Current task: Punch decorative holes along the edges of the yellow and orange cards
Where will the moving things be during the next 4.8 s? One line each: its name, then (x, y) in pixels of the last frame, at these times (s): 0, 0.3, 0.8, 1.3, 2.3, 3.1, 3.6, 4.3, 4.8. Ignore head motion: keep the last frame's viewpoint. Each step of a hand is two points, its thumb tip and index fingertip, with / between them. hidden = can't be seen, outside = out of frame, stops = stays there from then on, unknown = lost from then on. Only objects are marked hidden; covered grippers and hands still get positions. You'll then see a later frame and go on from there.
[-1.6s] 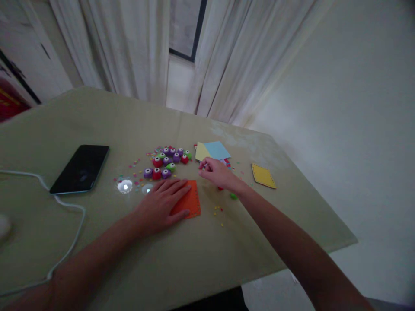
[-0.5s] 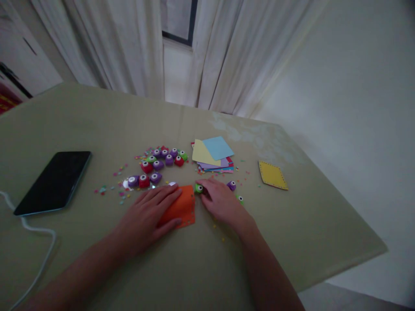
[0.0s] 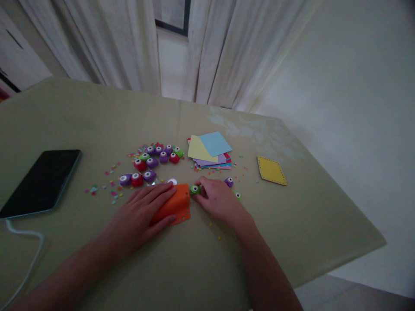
green craft punch: (195, 189) (195, 187) (194, 188) (194, 187) (189, 191) (187, 190) (186, 190) (185, 191) (182, 192)
right hand: (196, 194)/(194, 190) (194, 195)/(196, 193) (193, 195)/(196, 193) (192, 195)/(195, 193) (192, 196)/(189, 191) (189, 195)/(187, 189) (188, 193)/(184, 187) (185, 189)/(187, 185) (181, 189)/(193, 188)

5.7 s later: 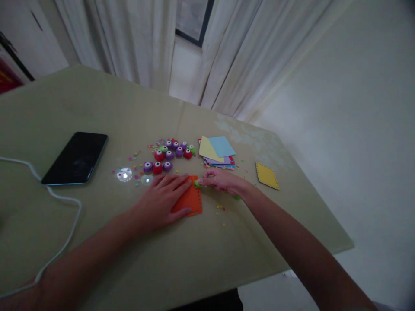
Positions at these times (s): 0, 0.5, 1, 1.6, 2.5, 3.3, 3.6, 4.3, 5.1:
orange card: (187, 196) (187, 196) (186, 206) (186, 190) (186, 192) (187, 195) stops
green craft punch: (197, 183) (214, 183) (231, 182) stops
purple craft punch: (167, 166) (167, 166) (182, 167) (204, 174) (201, 177) (198, 180) stops
left hand: (190, 207)/(194, 183) (188, 206)/(192, 183) (186, 215)/(195, 188) (187, 200)/(188, 175) (188, 201)/(191, 179) (188, 208)/(194, 181) stops
right hand: (194, 182)/(205, 183) (208, 175)/(209, 171) (181, 168)/(180, 165) (204, 176)/(204, 172) (201, 178)/(200, 174) (199, 181)/(198, 176) (199, 180)/(196, 175) (200, 178)/(198, 174) (195, 176)/(204, 177)

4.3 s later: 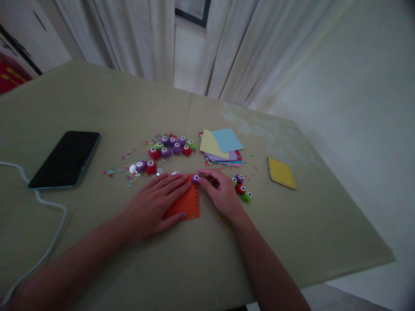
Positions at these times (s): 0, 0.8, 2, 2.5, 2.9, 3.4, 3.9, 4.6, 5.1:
orange card: (184, 198) (184, 198) (180, 212) (179, 208) (179, 203) (179, 203) (177, 200) (181, 186) (177, 181)
purple craft punch: (196, 180) (197, 178) (227, 177) stops
red craft punch: (151, 168) (151, 168) (151, 168) (204, 171) (204, 177) (199, 181) (198, 185) (200, 187) (199, 188)
left hand: (186, 213)/(193, 182) (186, 212)/(192, 184) (185, 218)/(190, 198) (184, 212)/(191, 189) (184, 207)/(188, 183) (184, 205)/(187, 182) (175, 207)/(194, 188) (167, 196)/(186, 189) (175, 194)/(186, 184)
right hand: (198, 178)/(196, 173) (194, 175)/(204, 176) (156, 176)/(153, 167) (203, 172)/(199, 171) (206, 183)/(202, 178) (200, 186)/(199, 180) (204, 192)/(195, 182) (206, 193)/(195, 183) (206, 195)/(195, 185)

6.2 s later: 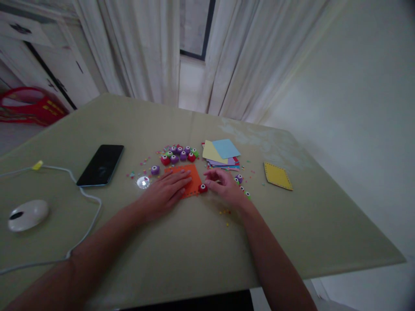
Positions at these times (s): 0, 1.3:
right hand: (204, 181)/(204, 176) (191, 168)/(202, 186)

